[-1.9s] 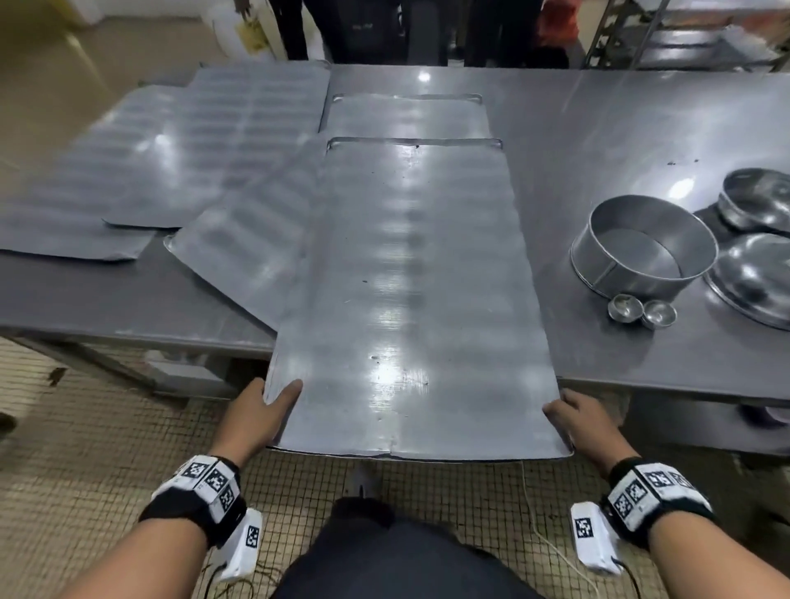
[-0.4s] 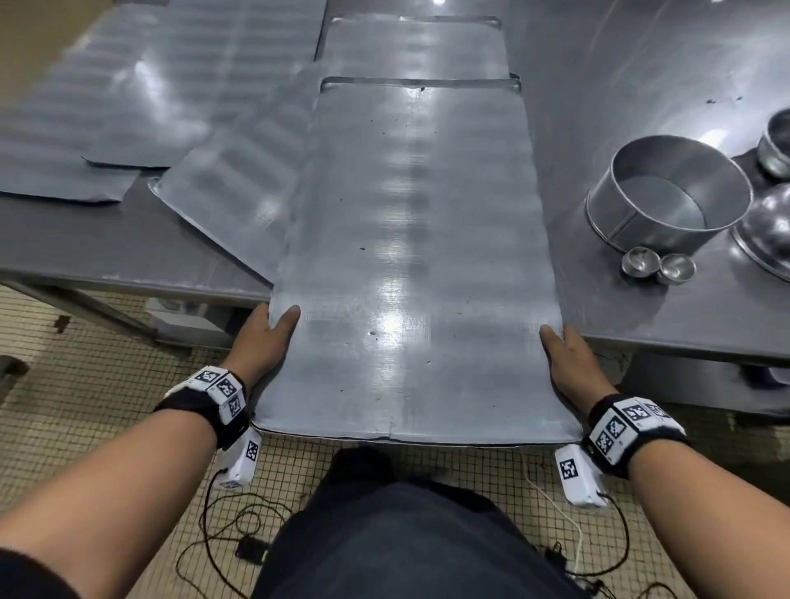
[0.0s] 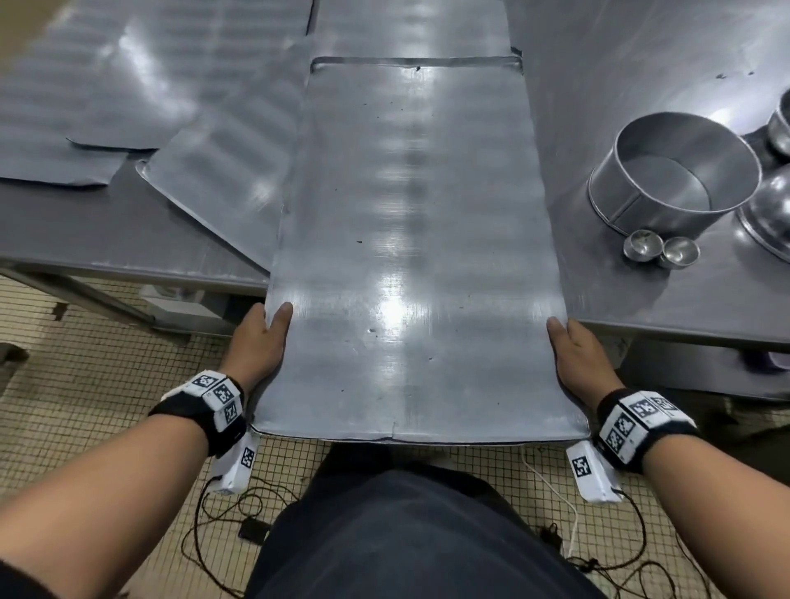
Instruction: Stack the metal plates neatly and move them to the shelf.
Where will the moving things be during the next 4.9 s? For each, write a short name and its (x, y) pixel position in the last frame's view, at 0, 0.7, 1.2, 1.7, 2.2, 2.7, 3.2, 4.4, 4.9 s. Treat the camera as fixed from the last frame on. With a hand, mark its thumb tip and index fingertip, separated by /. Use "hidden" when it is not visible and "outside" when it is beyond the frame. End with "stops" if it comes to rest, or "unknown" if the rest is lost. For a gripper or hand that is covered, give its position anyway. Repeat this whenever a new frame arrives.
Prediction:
large rectangular metal tray: (417, 237) (418, 238) (347, 98) outside outside outside outside outside outside
left hand: (288, 302)/(280, 325) (282, 310)/(274, 331) (181, 231)/(181, 267) outside outside outside outside outside outside
right hand: (552, 317)/(544, 333) (564, 313)/(560, 327) (540, 194)/(534, 204) outside/(367, 45) outside outside outside outside outside

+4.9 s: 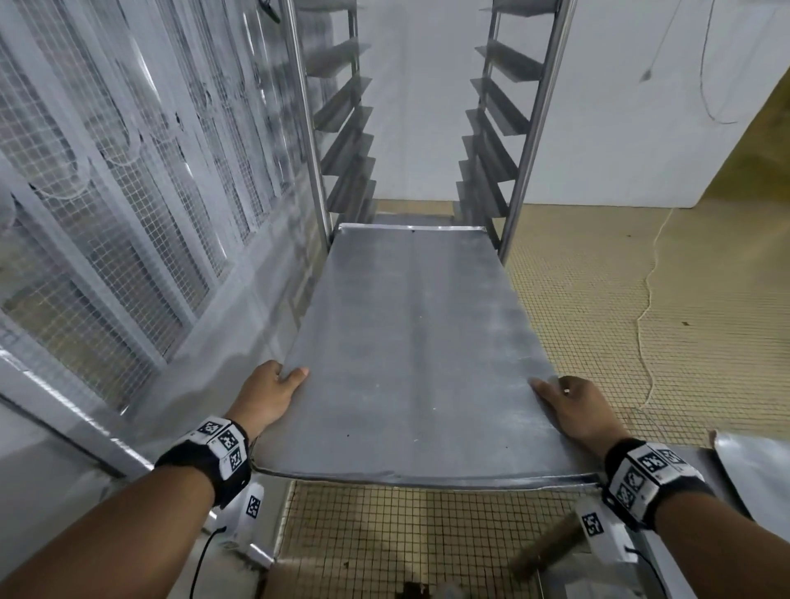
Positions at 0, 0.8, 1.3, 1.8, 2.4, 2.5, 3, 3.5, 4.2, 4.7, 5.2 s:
large rectangular metal tray: (417, 340) (422, 298) (411, 263) (408, 247) (414, 242) (415, 244) (415, 248) (411, 233) (405, 212) (412, 192) (418, 179)
left hand: (306, 366)/(291, 384) (329, 347)/(310, 348) (333, 309)/(319, 310) (336, 290)/(324, 291) (370, 330)/(340, 301) (369, 342)/(345, 304) (359, 347)/(345, 317) (360, 320)/(349, 297) (377, 301)/(374, 277) (388, 273)/(381, 253) (393, 247)/(383, 238)
right hand: (534, 378)/(549, 407) (510, 345)/(527, 357) (490, 309)/(506, 319) (482, 304)/(500, 301) (456, 325)/(480, 311) (456, 342)/(475, 313) (465, 349)/(478, 323) (465, 327)/(472, 307) (440, 298)/(449, 280) (430, 262)/(442, 255) (429, 248)/(438, 240)

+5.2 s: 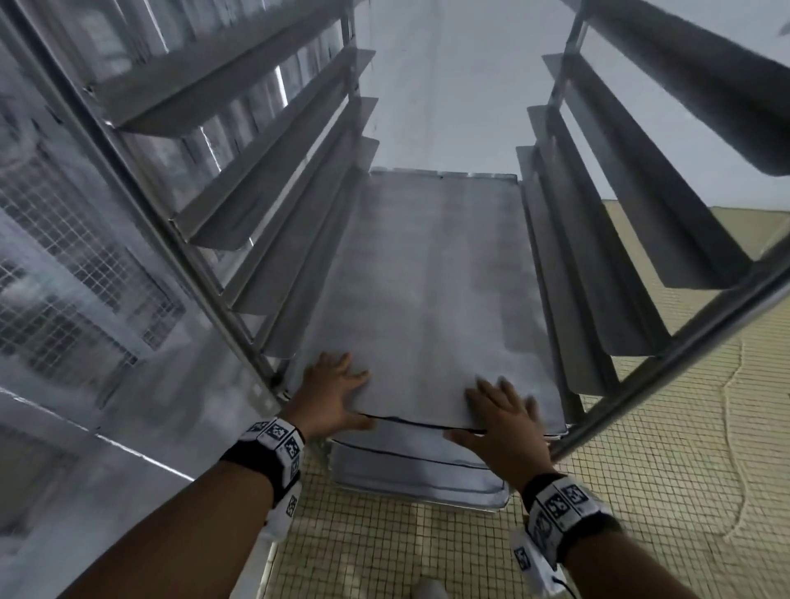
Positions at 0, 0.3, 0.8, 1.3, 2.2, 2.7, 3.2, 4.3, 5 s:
large rectangular metal tray: (434, 287) (438, 280) (423, 270) (401, 283) hidden hidden hidden hidden hidden
left hand: (379, 427)/(370, 369) (385, 418)/(371, 361) (377, 398)/(371, 351) (441, 456)/(437, 430) unknown
right hand: (448, 430)/(465, 387) (450, 417)/(467, 376) (446, 402)/(465, 367) (501, 527)/(522, 513) unknown

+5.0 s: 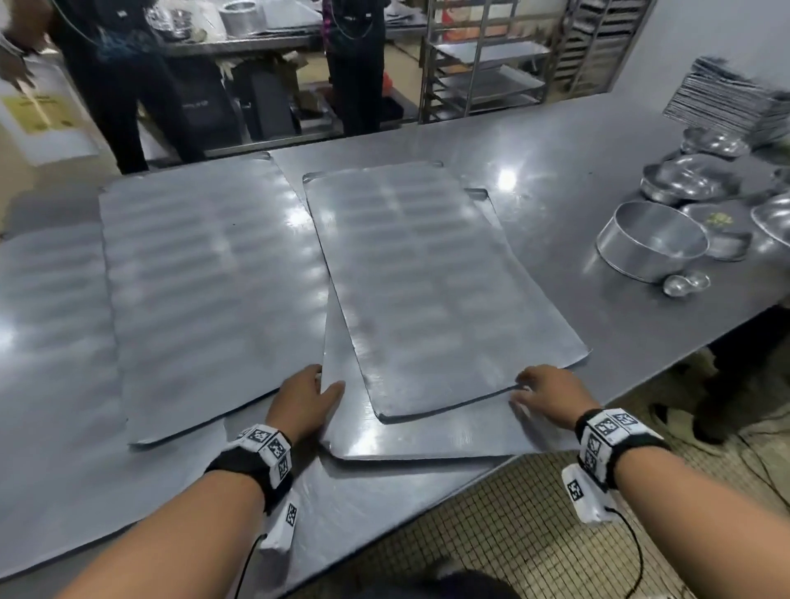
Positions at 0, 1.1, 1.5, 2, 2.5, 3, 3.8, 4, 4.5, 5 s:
large rectangular metal tray: (432, 282) (428, 292) (427, 304) (423, 309) (421, 309) (420, 311) (433, 308) (433, 309) (434, 310) (437, 295)
large rectangular metal tray: (432, 432) (479, 445) (490, 448) (498, 218) (493, 210) (493, 210) hidden hidden hidden (483, 443)
left hand: (341, 383)/(331, 382) (376, 338)/(338, 334) (365, 325)/(348, 340) (370, 291)/(350, 302) (366, 280)/(343, 279) (351, 274)/(337, 270) (360, 262)/(348, 254) (358, 264)/(349, 254) (360, 274)/(355, 268) (359, 323)/(363, 322)
right hand: (512, 392)/(516, 383) (525, 279)/(532, 266) (525, 291)/(529, 274) (506, 257)/(513, 246) (501, 250)/(503, 244) (505, 251)/(504, 240) (522, 258)/(521, 248) (521, 261)/(522, 252) (524, 265)/(522, 257) (543, 307)/(539, 299)

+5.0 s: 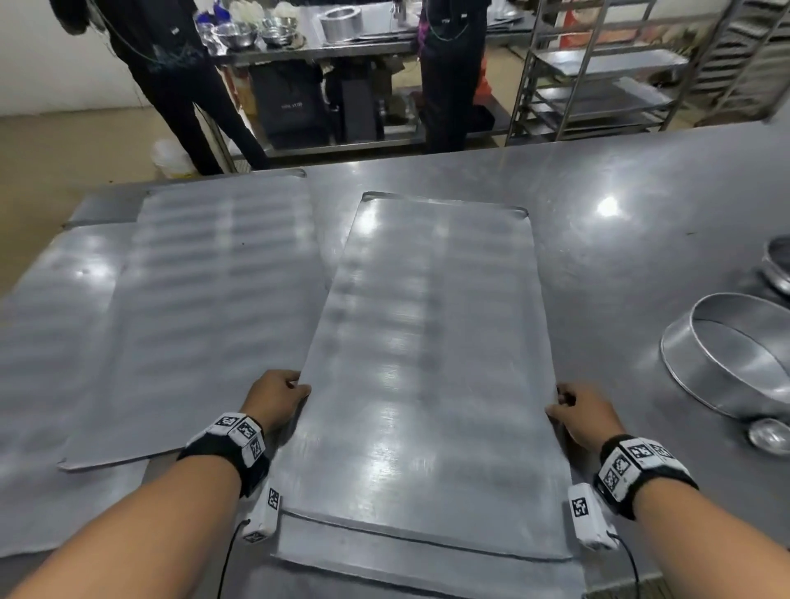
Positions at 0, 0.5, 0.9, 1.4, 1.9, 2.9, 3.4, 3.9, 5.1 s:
large rectangular metal tray: (434, 356) (422, 355) (421, 372) (435, 393) (450, 416) (464, 480) (470, 492) (475, 499) (471, 523)
large rectangular metal tray: (426, 568) (408, 551) (399, 560) (413, 585) outside outside outside outside outside
left hand: (308, 388)/(314, 387) (287, 447)/(294, 426) (273, 495)/(289, 465) (281, 538)/(299, 499) (299, 593)/(312, 545) outside outside outside outside
right hand: (548, 412)/(547, 399) (557, 501)/(557, 478) (569, 559)/(574, 538) (593, 594)/(605, 566) (612, 582)/(629, 562) (635, 588)/(655, 546) outside outside/(635, 587) outside

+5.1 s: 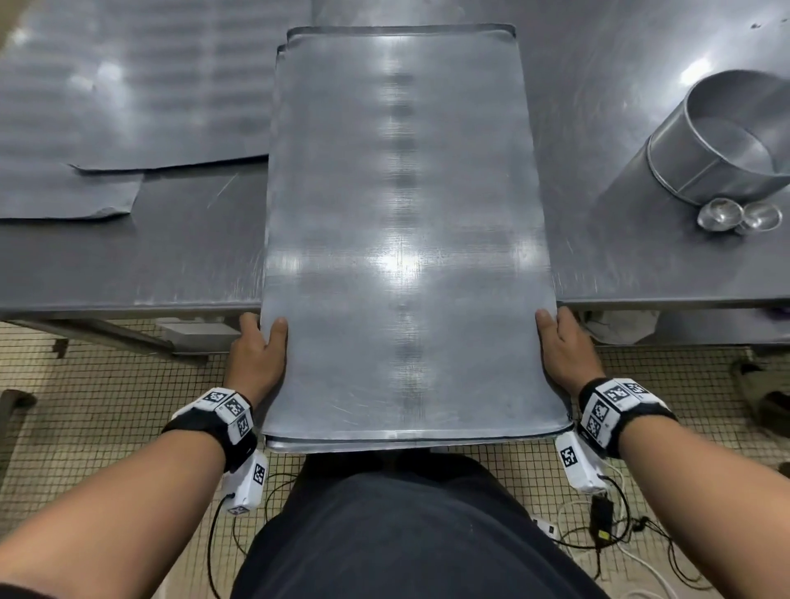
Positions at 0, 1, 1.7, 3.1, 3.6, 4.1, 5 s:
large rectangular metal tray: (405, 228) (410, 235) (224, 32) hidden hidden outside outside
large rectangular metal tray: (407, 443) (408, 446) (302, 327) outside outside outside outside
left hand: (283, 317)/(269, 328) (261, 296)/(253, 309) (38, 173)/(62, 216) unknown
right hand: (540, 312)/(541, 330) (557, 296)/(556, 319) (471, 102)/(474, 152) outside outside outside outside

